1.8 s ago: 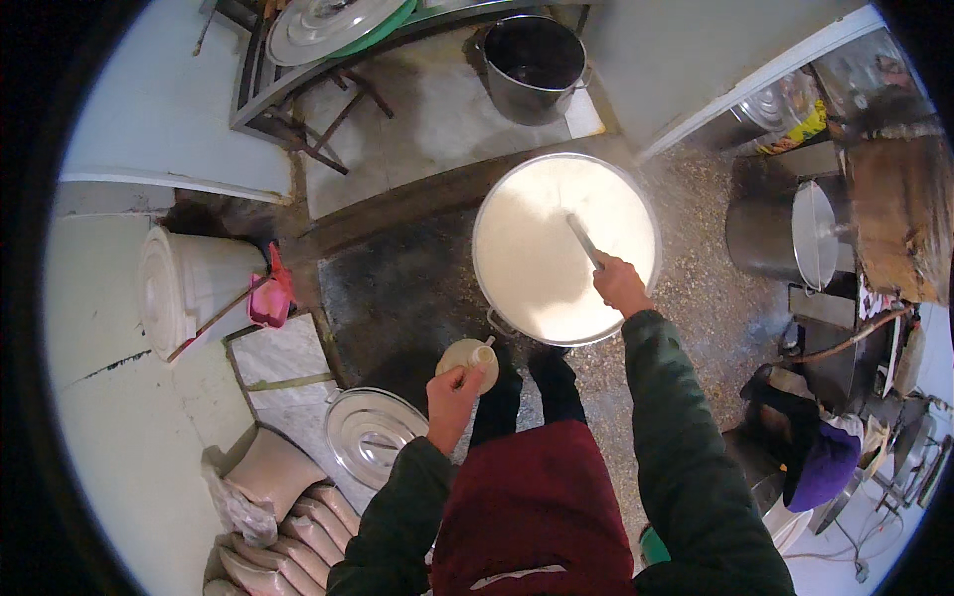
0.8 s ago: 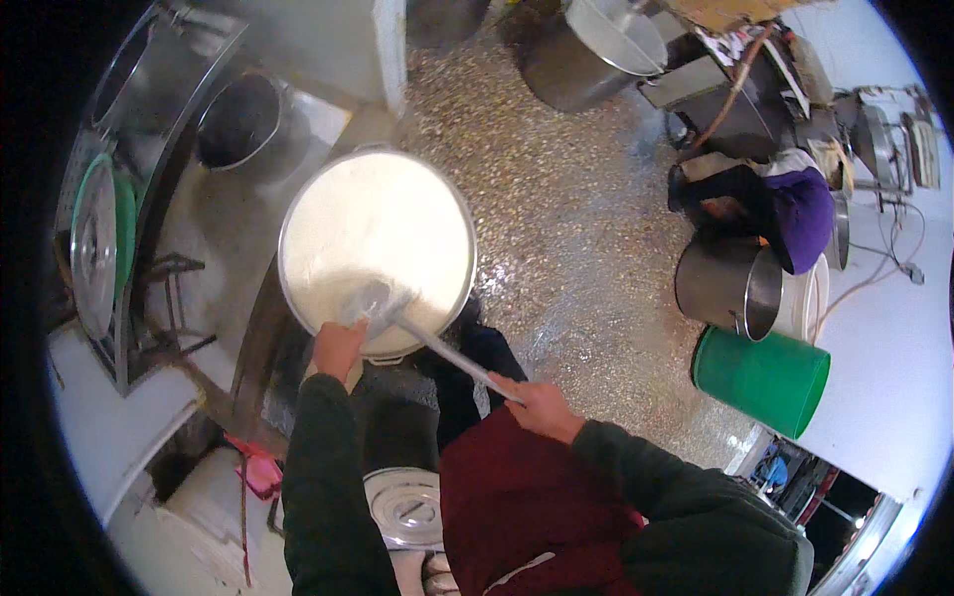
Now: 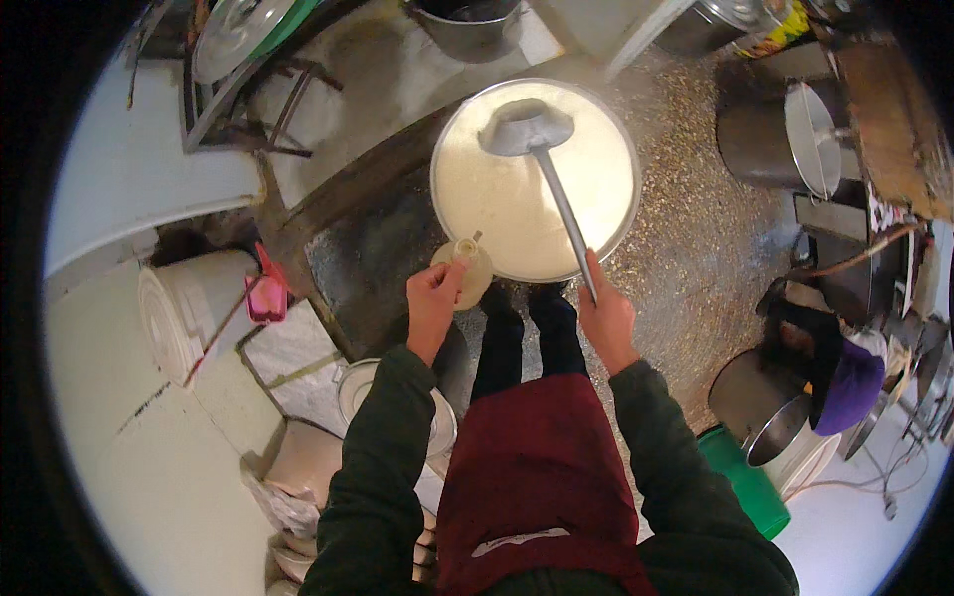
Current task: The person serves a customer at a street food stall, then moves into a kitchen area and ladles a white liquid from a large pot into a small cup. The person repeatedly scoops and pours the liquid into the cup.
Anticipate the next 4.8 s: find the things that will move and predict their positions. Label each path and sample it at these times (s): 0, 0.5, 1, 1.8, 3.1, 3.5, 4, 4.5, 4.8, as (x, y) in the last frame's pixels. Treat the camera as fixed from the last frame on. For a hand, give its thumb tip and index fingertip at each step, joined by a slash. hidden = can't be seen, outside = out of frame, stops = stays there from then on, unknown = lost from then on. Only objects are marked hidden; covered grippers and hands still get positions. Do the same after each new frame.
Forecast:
long-handled metal ladle: (549, 171) (555, 166) (552, 235) (555, 249) (550, 193) (548, 259) (548, 260) (560, 174) (554, 162)
small beige plastic jug: (464, 274) (439, 313) (442, 296) (415, 211) (422, 320) (426, 291) (410, 202) (443, 244) (451, 292)
left hand: (460, 261)/(459, 288) (442, 306)/(446, 332) (450, 269)/(442, 295) (497, 194)/(467, 202) (428, 310)/(422, 339) (474, 247)/(451, 265) (496, 192)/(473, 191) (451, 219)/(442, 244) (450, 282)/(449, 310)
right hand: (583, 290)/(589, 253) (581, 201)/(573, 180) (565, 276)/(566, 247) (599, 392)/(608, 360) (563, 219)/(561, 199) (571, 321)/(573, 286) (589, 392)/(598, 361) (590, 300)/(599, 264) (586, 229)/(586, 199)

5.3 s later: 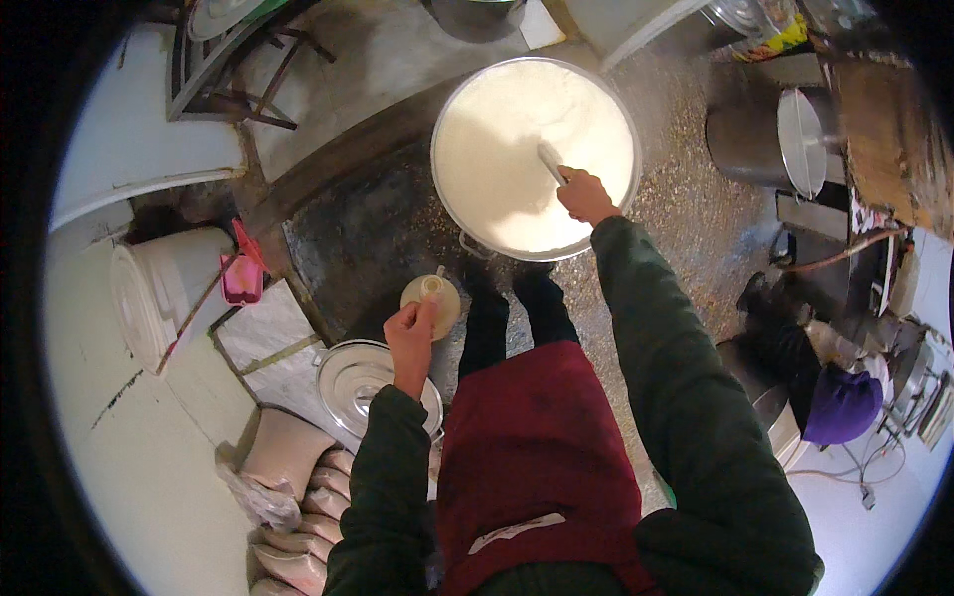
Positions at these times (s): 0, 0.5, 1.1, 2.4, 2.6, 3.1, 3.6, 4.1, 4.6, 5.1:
long-handled metal ladle: (550, 161) (546, 241) (555, 230) (548, 162) (543, 192) (544, 248) (554, 223) (567, 146) (557, 142) (539, 204)
small beige plastic jug: (432, 304) (432, 251) (433, 176) (434, 290) (435, 280) (427, 215) (436, 186) (463, 262) (446, 292) (439, 264)
left hand: (429, 297)/(432, 322) (482, 217)/(456, 228) (504, 167)/(469, 178) (434, 295)/(430, 320) (439, 268)/(430, 296) (506, 204)/(476, 204) (489, 163)/(460, 179) (463, 253)/(459, 282) (454, 286)/(447, 316) (458, 228)/(443, 255)
right hand: (566, 193)/(560, 173) (565, 311)/(570, 277) (589, 379)/(599, 349) (567, 201)/(558, 176) (559, 231)/(554, 202) (568, 350)/(577, 318) (590, 372)/(597, 342) (588, 255)/(594, 220) (583, 181)/(572, 159) (555, 245)/(550, 214)

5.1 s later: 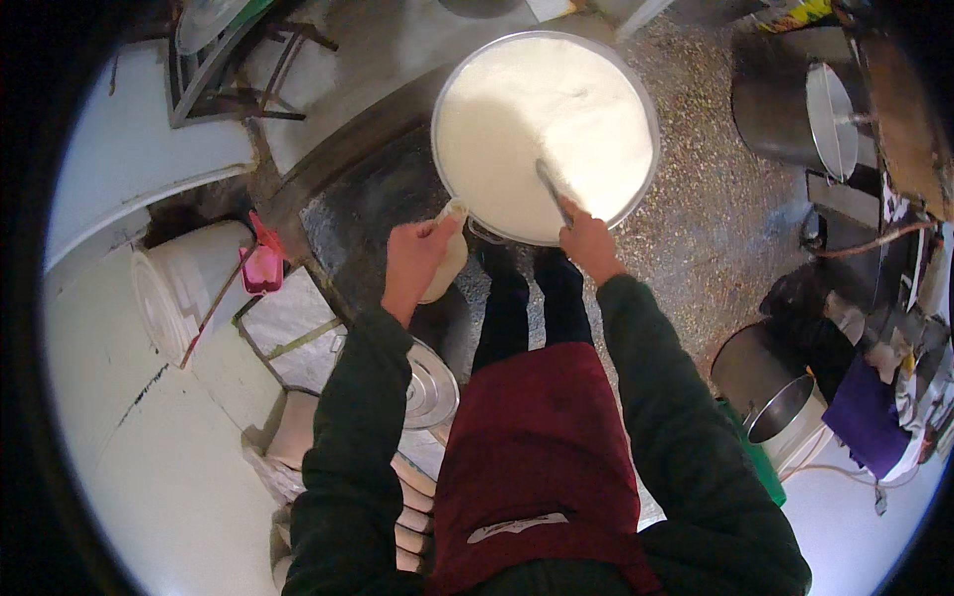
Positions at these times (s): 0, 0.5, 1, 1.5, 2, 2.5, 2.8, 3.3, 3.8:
long-handled metal ladle: (550, 186) (551, 230) (569, 171) (567, 115) (559, 127) (554, 205) (559, 237) (570, 205) (574, 121)
small beige plastic jug: (440, 256) (426, 188) (433, 180) (463, 246) (445, 281) (439, 262) (424, 214) (432, 180) (462, 233)
left hand: (458, 219)/(445, 246) (517, 179)/(484, 179) (478, 148)/(451, 170) (465, 239)/(457, 273) (449, 284)/(450, 310) (464, 223)/(450, 244) (506, 193)/(478, 193) (491, 151)/(465, 167) (458, 220)/(457, 251)
right hand: (568, 229)/(562, 196) (589, 350)/(594, 314) (613, 344)/(623, 311) (604, 213)/(605, 172) (583, 164)/(574, 139) (572, 258)/(571, 221) (592, 334)/(597, 298) (609, 367)/(618, 333) (605, 243)/(612, 203)

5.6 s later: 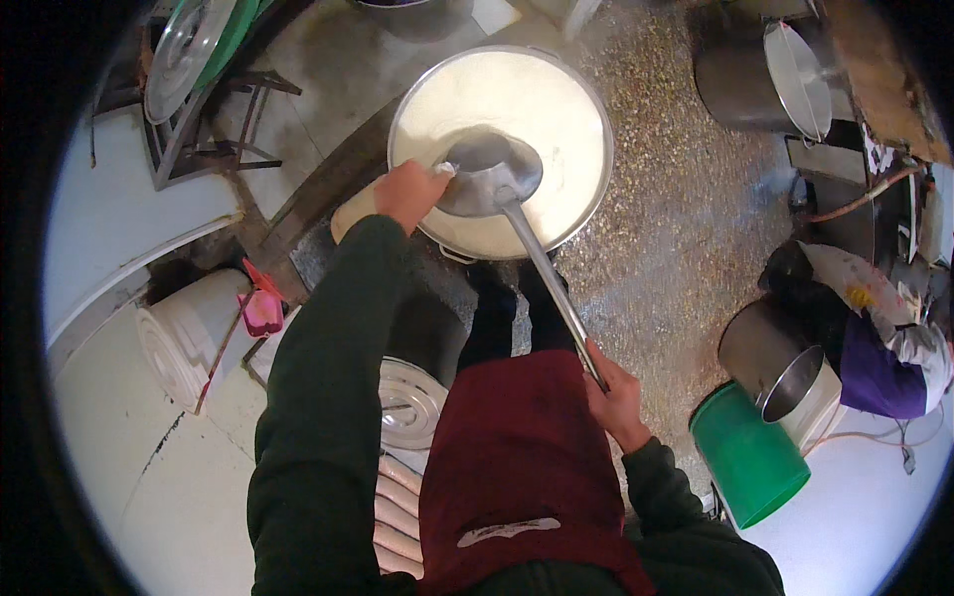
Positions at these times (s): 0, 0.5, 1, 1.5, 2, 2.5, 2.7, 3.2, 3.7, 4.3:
long-handled metal ladle: (523, 231) (516, 138) (509, 134) (505, 182) (521, 254) (520, 216) (522, 172) (510, 128) (515, 144) (523, 235)
small beige plastic jug: (373, 207) (408, 253) (405, 314) (392, 313) (387, 245) (360, 193) (380, 212) (420, 292) (406, 323) (388, 257)
left hand: (452, 172)/(424, 185) (404, 236)/(405, 265) (409, 309)/(410, 339) (393, 301)/(395, 328) (463, 213)/(437, 216) (440, 165)/(414, 171) (411, 177)/(396, 191) (430, 288)/(425, 310) (421, 314)/(419, 336) (456, 212)/(434, 228)
right hand: (587, 375)/(590, 340) (571, 277)/(575, 235) (552, 175)/(542, 146) (528, 219)/(520, 190) (558, 341)/(559, 304) (583, 377)/(589, 342) (583, 338)/(588, 300) (564, 195)/(556, 157) (543, 174)/(534, 147) (559, 303)/(557, 268)

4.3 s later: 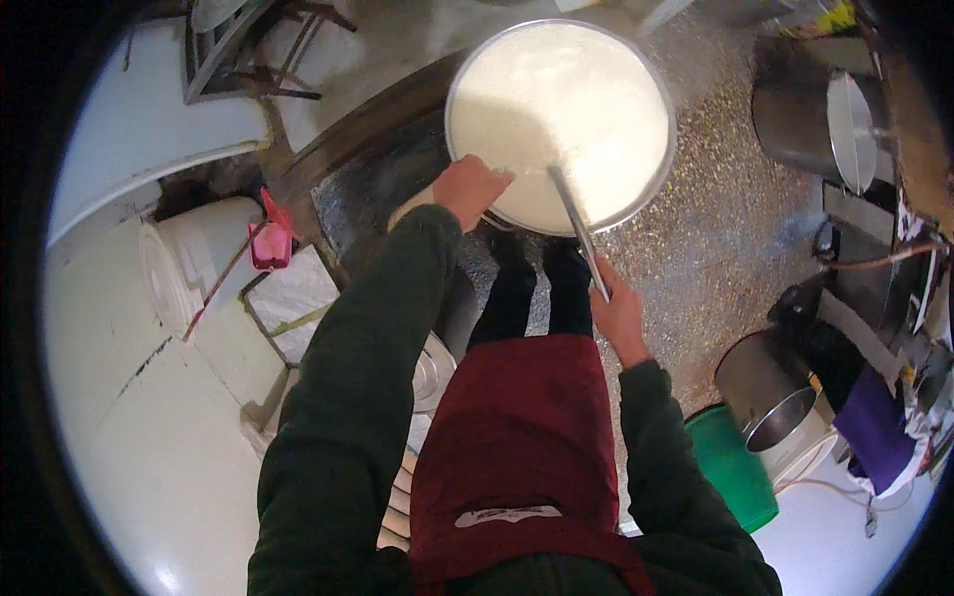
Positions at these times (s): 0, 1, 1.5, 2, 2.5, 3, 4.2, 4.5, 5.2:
long-handled metal ladle: (571, 213) (595, 120) (584, 101) (570, 142) (562, 224) (576, 209) (581, 117) (571, 151) (572, 209)
small beige plastic jug: (429, 206) (463, 220) (439, 269) (428, 261) (461, 209) (424, 150) (426, 264) (426, 243) (441, 158)
left hand: (511, 174)/(482, 186) (476, 210)/(465, 236) (455, 268)/(450, 291) (435, 259)/(435, 286) (511, 165)/(486, 183) (512, 141)/(483, 146) (447, 259)/(435, 285) (449, 219)/(434, 247) (540, 158)/(507, 157)
right hand: (593, 289)/(598, 253) (625, 279)/(638, 240) (623, 158)/(619, 124) (589, 177)/(584, 149) (581, 305)/(588, 269) (602, 375)/(619, 340) (603, 156)/(601, 126) (586, 189)/(584, 159) (596, 356)/(612, 318)

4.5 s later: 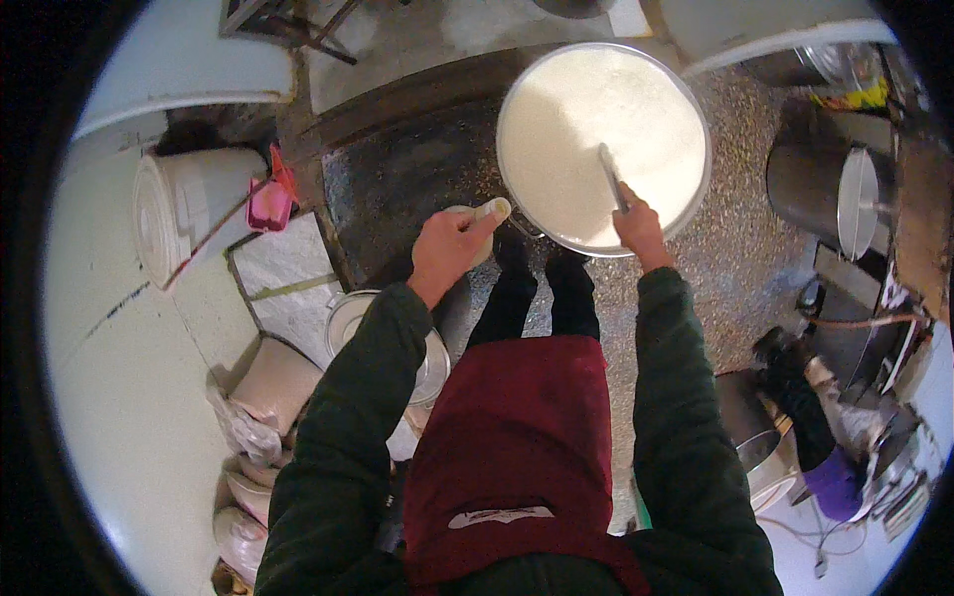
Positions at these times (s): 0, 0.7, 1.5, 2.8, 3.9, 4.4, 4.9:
long-handled metal ladle: (611, 174) (607, 230) (637, 143) (594, 226) (635, 136) (630, 141) (604, 184)
small beige plastic jug: (467, 235) (492, 153) (503, 246) (479, 185) (511, 256) (475, 271) (482, 239)
left hand: (498, 217)/(472, 242) (587, 176)/(553, 167) (519, 246)/(501, 272) (574, 175)/(544, 170) (531, 262)/(509, 282) (502, 272)/(483, 295) (525, 206)/(498, 229)
right hand: (618, 213)/(621, 184) (605, 373)/(626, 340) (644, 268)/(665, 231) (603, 315)/(620, 278) (644, 259)/(661, 221) (647, 190)/(646, 159) (607, 229)/(613, 195)

